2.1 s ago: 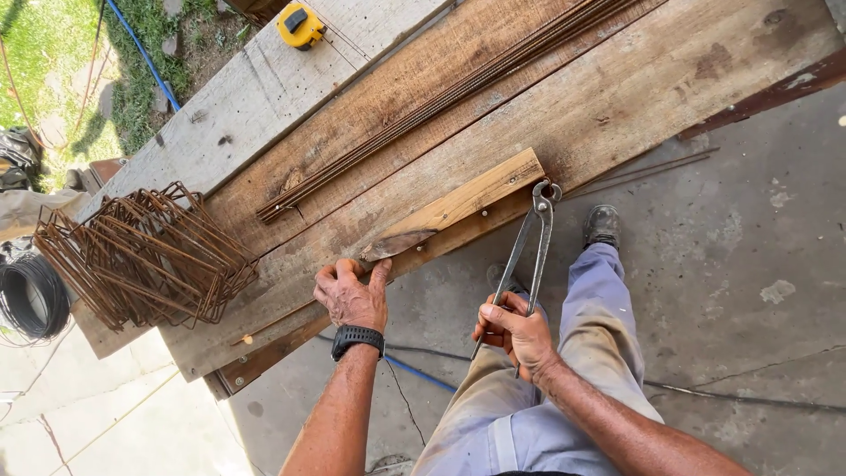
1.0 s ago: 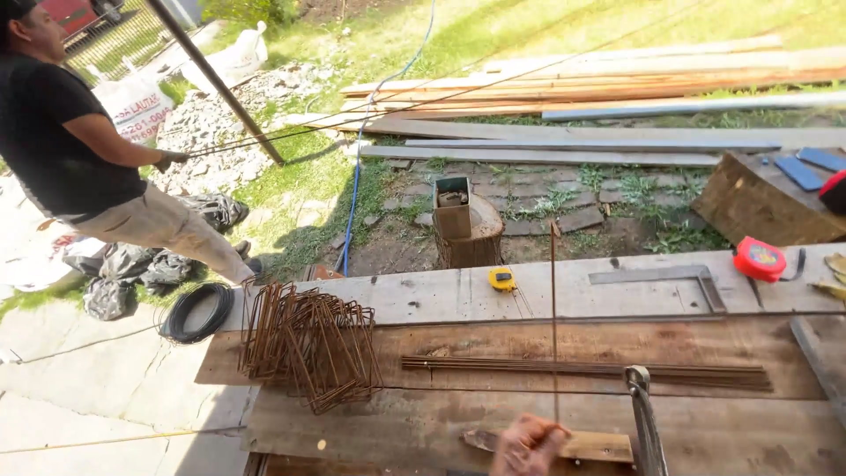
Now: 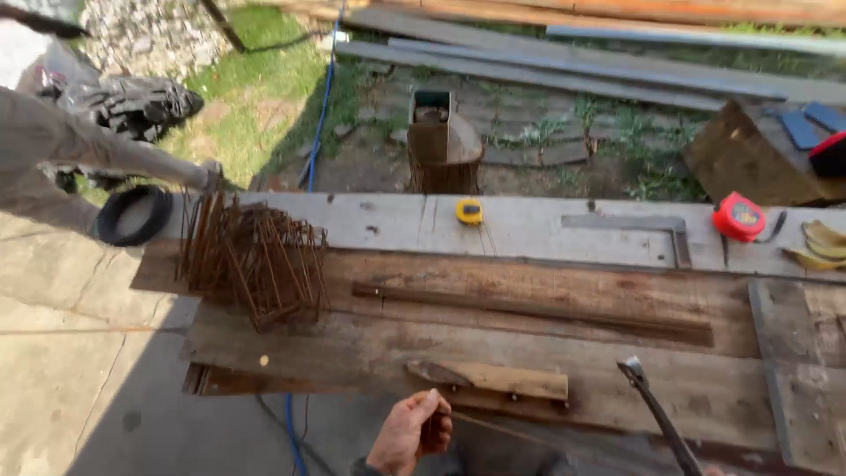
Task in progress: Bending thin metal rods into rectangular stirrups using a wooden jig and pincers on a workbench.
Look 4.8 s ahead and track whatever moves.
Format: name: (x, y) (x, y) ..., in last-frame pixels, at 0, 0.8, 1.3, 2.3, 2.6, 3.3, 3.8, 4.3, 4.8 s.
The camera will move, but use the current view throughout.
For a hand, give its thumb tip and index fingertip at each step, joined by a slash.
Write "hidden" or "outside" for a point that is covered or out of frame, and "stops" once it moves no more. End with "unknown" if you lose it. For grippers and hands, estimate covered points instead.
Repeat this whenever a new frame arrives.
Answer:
long steel pincers: hidden (651, 404) (644, 397) outside (654, 474) outside outside outside outside
thin rusty metal rod: (529, 439) (572, 441) (594, 438) (645, 440) (647, 437) (660, 455) outside outside outside
left hand: (433, 395)/(446, 410) (439, 418)/(446, 425) (448, 415)/(457, 435) (452, 411)/(461, 433) (452, 411)/(461, 433) (452, 411)/(460, 434) (455, 413)/(462, 437) stops

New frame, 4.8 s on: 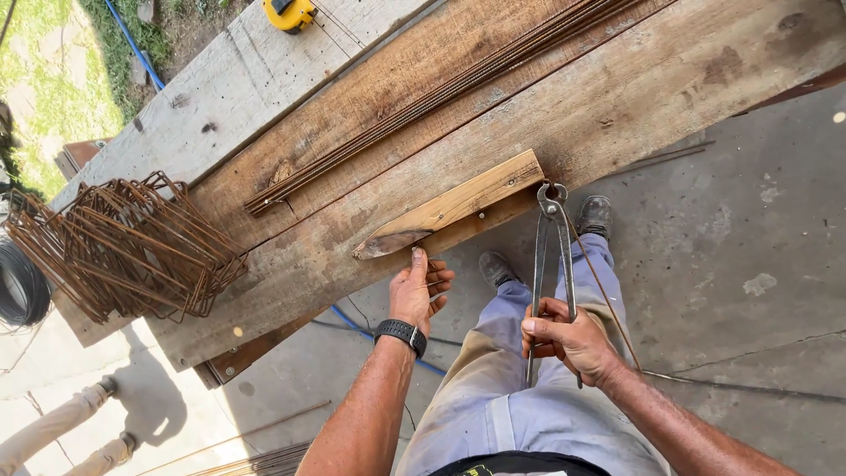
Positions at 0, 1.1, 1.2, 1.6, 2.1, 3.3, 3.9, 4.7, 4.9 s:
long steel pincers: (554, 268) (536, 265) (536, 261) (565, 278) (635, 255) (547, 134) (641, 100) (660, 173) (669, 165)
thin rusty metal rod: (600, 284) (585, 295) (586, 292) (599, 300) (579, 252) (548, 181) (555, 173) (543, 173) (544, 173)
left hand: (418, 247)/(442, 264) (418, 250)/(443, 267) (419, 250)/(443, 267) (417, 250)/(440, 266) (409, 257)/(433, 272) (473, 239)/(494, 261) (469, 228)/(494, 242) (469, 214)/(496, 233) (469, 213)/(497, 232)
right hand: (521, 323)/(524, 319) (497, 316)/(501, 311) (500, 317)/(504, 312) (550, 328)/(527, 313) (601, 298)/(603, 301) (585, 161)/(603, 152) (682, 157)/(688, 146) (712, 162)/(687, 185) (716, 156)/(706, 189)

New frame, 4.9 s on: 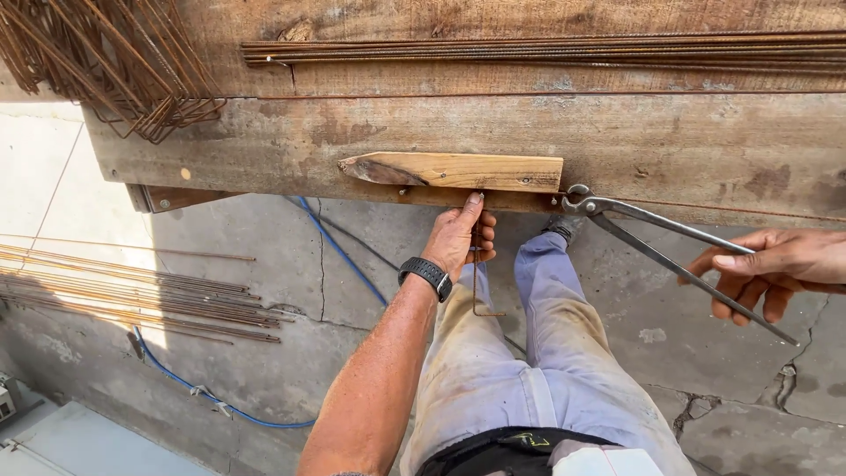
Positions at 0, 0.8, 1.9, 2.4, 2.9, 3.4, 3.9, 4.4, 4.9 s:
long steel pincers: (671, 247) (608, 278) (576, 299) (563, 299) (530, 291) (517, 281) (507, 275) stops
thin rusty metal rod: (566, 194) (569, 200) (572, 208) (571, 213) (564, 220) stops
right hand: (713, 265)/(684, 283) (604, 352)/(616, 346) (588, 349)/(547, 354) (550, 343)/(521, 359) (501, 333)/(475, 340) (477, 322)/(452, 327) (463, 313)/(440, 317) (452, 305)/(432, 304) (459, 316)/(442, 299)

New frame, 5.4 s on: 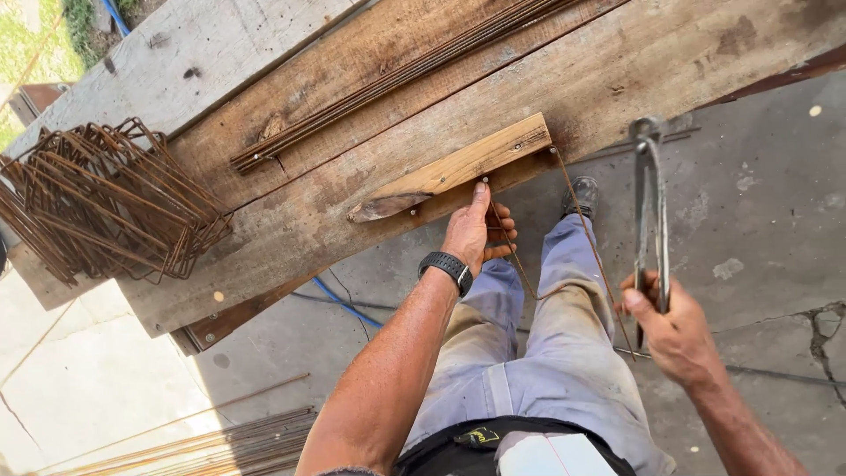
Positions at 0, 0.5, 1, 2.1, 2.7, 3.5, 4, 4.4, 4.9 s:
long steel pincers: (650, 225) (643, 216) (621, 133) (619, 88) (674, 161) (673, 146) (647, 190) (605, 225) (568, 233)
thin rusty metal rod: (559, 159) (555, 158) (468, 160) (417, 207) (418, 208) (421, 199) stops
left hand: (480, 180)/(506, 213) (488, 195)/(509, 215) (447, 211)/(472, 232) (405, 217)/(447, 232) (404, 217)/(442, 235) (410, 211)/(453, 215) (408, 211)/(448, 220) (408, 212)/(440, 228) (408, 212)/(455, 217)
right hand: (626, 296)/(620, 290) (614, 286)/(614, 284) (659, 220)/(652, 215) (681, 138)/(700, 145) (751, 160)/(711, 181) (736, 149)/(762, 181) (704, 259)/(716, 251) (615, 308)/(618, 311) (551, 316)/(553, 319)

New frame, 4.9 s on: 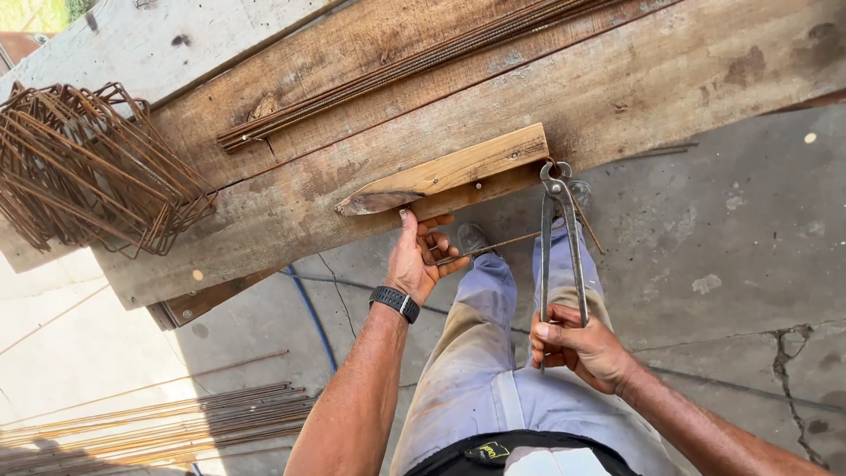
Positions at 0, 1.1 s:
long steel pincers: (562, 251) (535, 253)
right hand: (536, 331)/(537, 333) (489, 315)/(492, 320)

